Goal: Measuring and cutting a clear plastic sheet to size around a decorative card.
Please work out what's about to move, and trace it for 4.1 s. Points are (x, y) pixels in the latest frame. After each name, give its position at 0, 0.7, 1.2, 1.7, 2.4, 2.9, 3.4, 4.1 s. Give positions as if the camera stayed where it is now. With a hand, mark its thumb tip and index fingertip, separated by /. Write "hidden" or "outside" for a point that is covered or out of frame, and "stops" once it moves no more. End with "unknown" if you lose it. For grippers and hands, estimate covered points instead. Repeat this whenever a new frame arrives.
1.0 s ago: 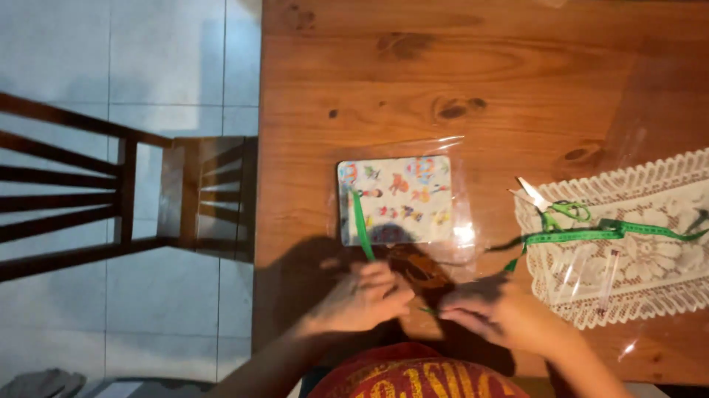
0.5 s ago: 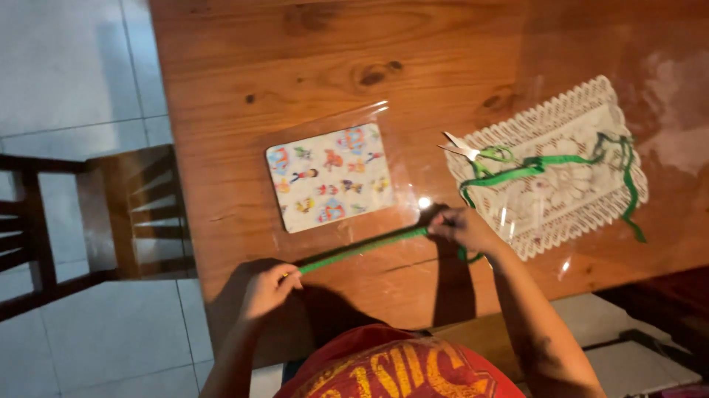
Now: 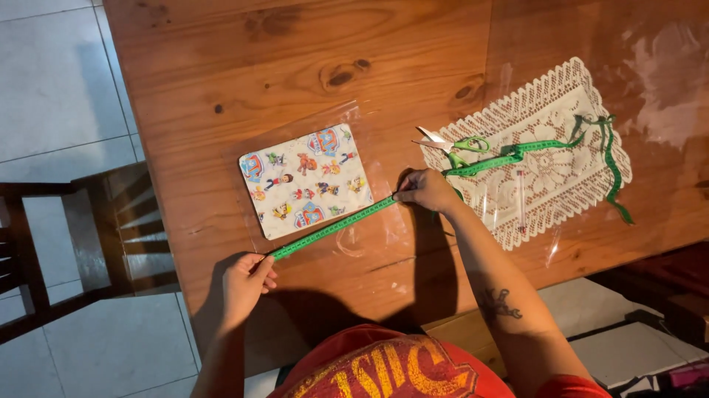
left hand: (271, 259)/(273, 265) (271, 253)/(270, 261) (271, 254)/(266, 259) (274, 250)/(259, 251) (268, 251)/(259, 256) (269, 252)/(264, 255) stops

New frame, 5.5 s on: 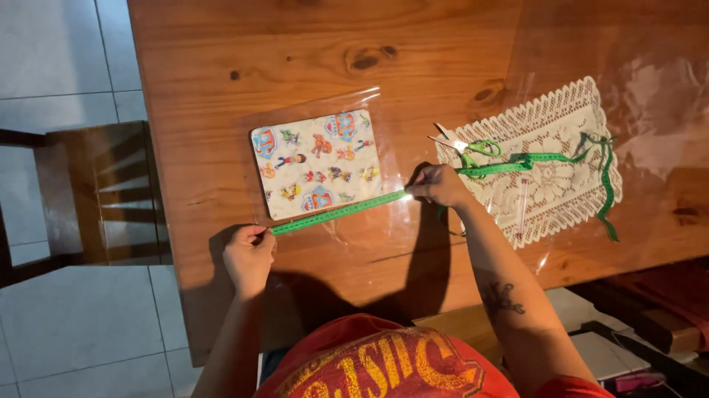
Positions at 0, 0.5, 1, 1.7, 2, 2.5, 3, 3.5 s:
green measuring tape: (399, 195) (397, 195) (397, 197) (400, 197) (416, 191) (405, 198) (397, 204) (379, 213)
clear pen with red ends: (523, 208) (523, 208) (523, 208) (523, 208) (533, 203) (552, 194) (285, 226) (275, 230)
left hand: (268, 234)/(264, 232) (267, 234)/(265, 233) (300, 254)/(269, 231) (300, 249)/(272, 235) (307, 249)/(282, 229) (318, 252)/(281, 232) (319, 259)/(297, 253) (314, 260)/(287, 255)
right hand: (407, 193)/(415, 189) (406, 192)/(413, 189) (410, 194)/(417, 190) (408, 194)/(420, 185) (509, 196)/(524, 190) (522, 184)/(525, 187) (256, 244)/(267, 239) (258, 243)/(268, 238)

